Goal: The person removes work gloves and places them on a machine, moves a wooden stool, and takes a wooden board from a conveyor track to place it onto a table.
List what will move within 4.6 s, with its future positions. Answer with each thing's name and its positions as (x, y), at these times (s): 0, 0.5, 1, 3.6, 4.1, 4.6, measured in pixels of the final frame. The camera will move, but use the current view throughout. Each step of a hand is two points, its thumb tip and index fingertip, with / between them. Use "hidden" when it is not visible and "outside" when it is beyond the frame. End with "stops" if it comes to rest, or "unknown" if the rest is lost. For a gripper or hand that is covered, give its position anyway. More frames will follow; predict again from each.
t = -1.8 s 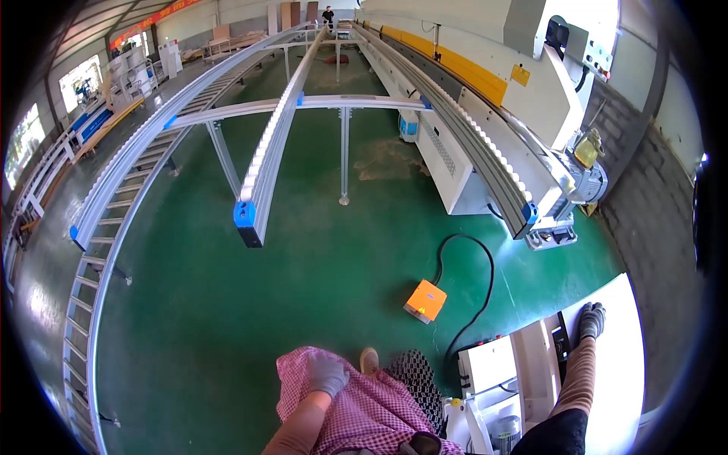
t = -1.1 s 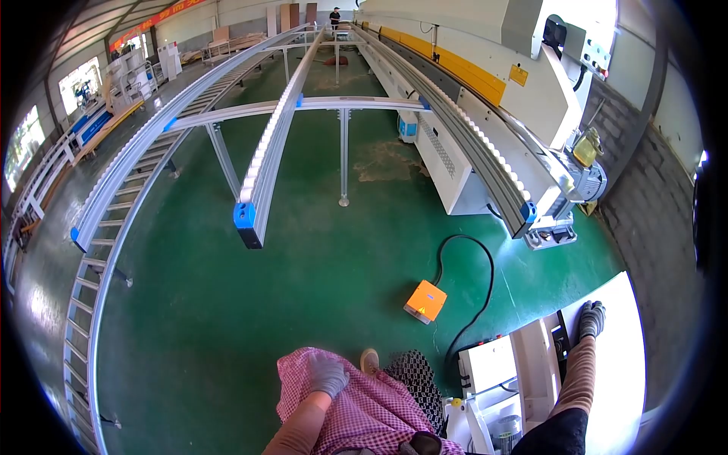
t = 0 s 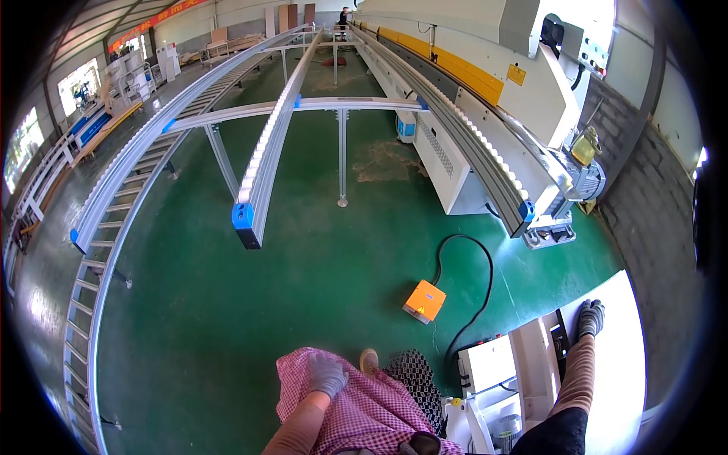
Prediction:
left hand: (348, 373)/(336, 366) (347, 373)/(335, 367) (348, 372)/(335, 366) (379, 363)/(367, 348) (378, 359)/(370, 355) (374, 373)/(375, 362)
right hand: (590, 301)/(593, 305) (589, 301)/(593, 305) (590, 301)/(593, 305) (361, 369)/(359, 360) (358, 379)/(356, 367) (373, 358)/(366, 358)

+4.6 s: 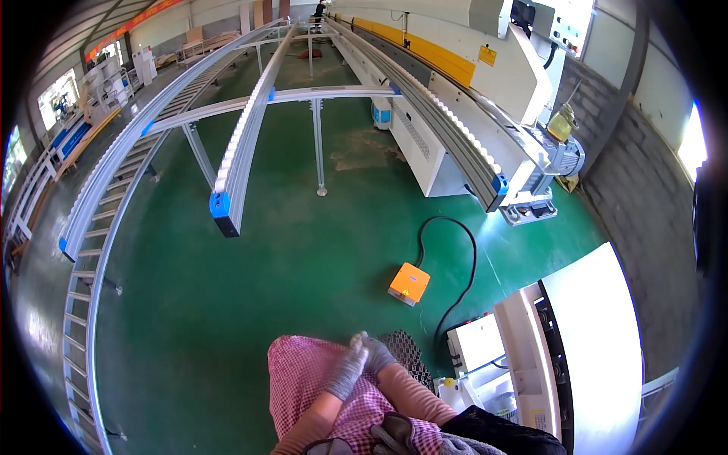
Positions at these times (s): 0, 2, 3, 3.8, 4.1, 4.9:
pair of grey work gloves: hidden (387, 338) (364, 325) (305, 320) (355, 337) (314, 308)
left hand: (360, 354)/(360, 343) (388, 380)/(389, 355) (327, 356)/(326, 355) (327, 334)/(324, 318) (344, 311)/(349, 311) (317, 316)/(321, 313)
right hand: (358, 340)/(352, 340) (395, 319)/(392, 322) (381, 306)/(357, 310) (416, 288)/(384, 274) (403, 295)/(369, 282) (353, 313)/(325, 307)

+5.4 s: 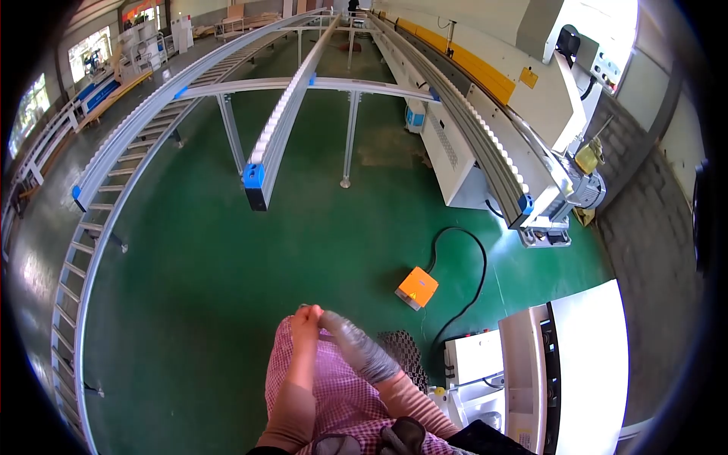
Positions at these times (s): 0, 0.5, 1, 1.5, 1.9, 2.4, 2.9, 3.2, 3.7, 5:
pair of grey work gloves: hidden hidden hidden hidden hidden (346, 318) (310, 316) (332, 291) (366, 283) (332, 294)
left hand: (316, 307)/(320, 312) (318, 320)/(327, 329) (318, 330)/(322, 339) (335, 330)/(341, 336) (325, 323)/(334, 331) (348, 326)/(353, 328) (284, 297)/(297, 299) (295, 268)/(304, 272) (286, 281)/(299, 276) (298, 378)/(296, 374)
right hand: (334, 327)/(321, 314) (329, 334)/(320, 323) (341, 354)/(332, 346) (358, 367)/(351, 361) (355, 332)/(353, 325) (353, 326)/(342, 326) (348, 355)/(325, 339) (348, 324)/(371, 286) (393, 289)/(396, 292) (315, 259)/(312, 254)

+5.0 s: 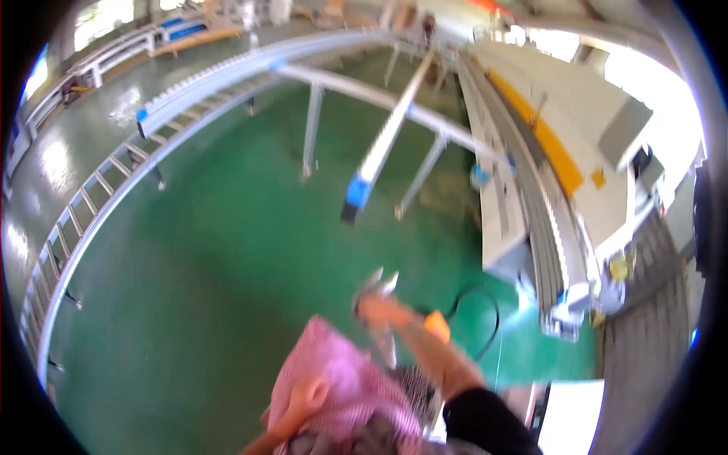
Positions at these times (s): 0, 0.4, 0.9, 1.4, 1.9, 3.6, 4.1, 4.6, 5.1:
pair of grey work gloves: (378, 318) (689, 273) (395, 217) (404, 331) (647, 242) (391, 344) (427, 371) (478, 314) (581, 252)
left hand: (325, 386)/(324, 381) (325, 383)/(326, 376) (327, 387)/(328, 381) (324, 390)/(325, 384) (329, 387)/(331, 381) (324, 388)/(326, 381) (391, 373)/(389, 345) (439, 308)/(445, 310) (543, 263)/(548, 255)
right hand: (375, 282)/(372, 276) (685, 251)/(691, 245) (456, 224)/(451, 218) (398, 287)/(399, 284) (537, 214)/(549, 210) (386, 323)/(387, 321) (419, 374)/(410, 375) (464, 331)/(472, 311) (574, 287)/(556, 276)

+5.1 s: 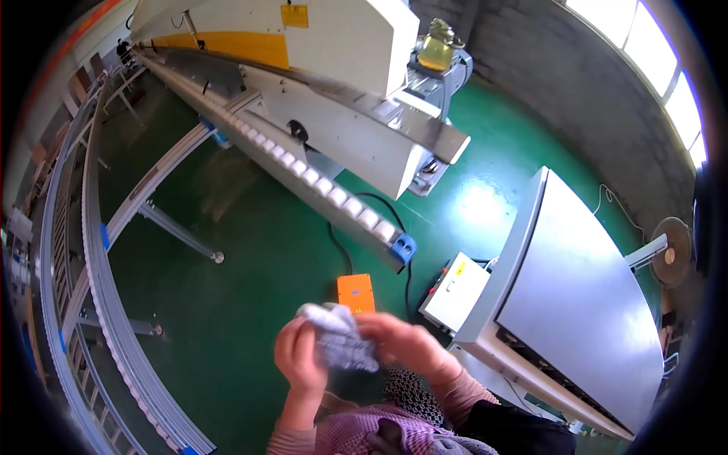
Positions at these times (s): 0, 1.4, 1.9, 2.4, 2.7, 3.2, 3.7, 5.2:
pair of grey work gloves: (340, 337) (430, 44) (436, 39) (439, 46) (439, 46) hidden hidden hidden
small brown wooden stool: hidden hidden hidden hidden hidden outside outside (157, 330)
left hand: (319, 336)/(311, 321) (384, 183)/(382, 184) (385, 179)/(381, 184) (383, 186)/(380, 192) (368, 250)/(374, 209) (120, 352)/(100, 334) (150, 391)/(136, 378) (146, 405)/(119, 388)
right hand: (396, 338)/(358, 317) (424, 83)/(421, 77) (439, 82)/(432, 72) (513, 129)/(509, 114) (534, 307)/(521, 294) outside outside (231, 329)/(233, 334)

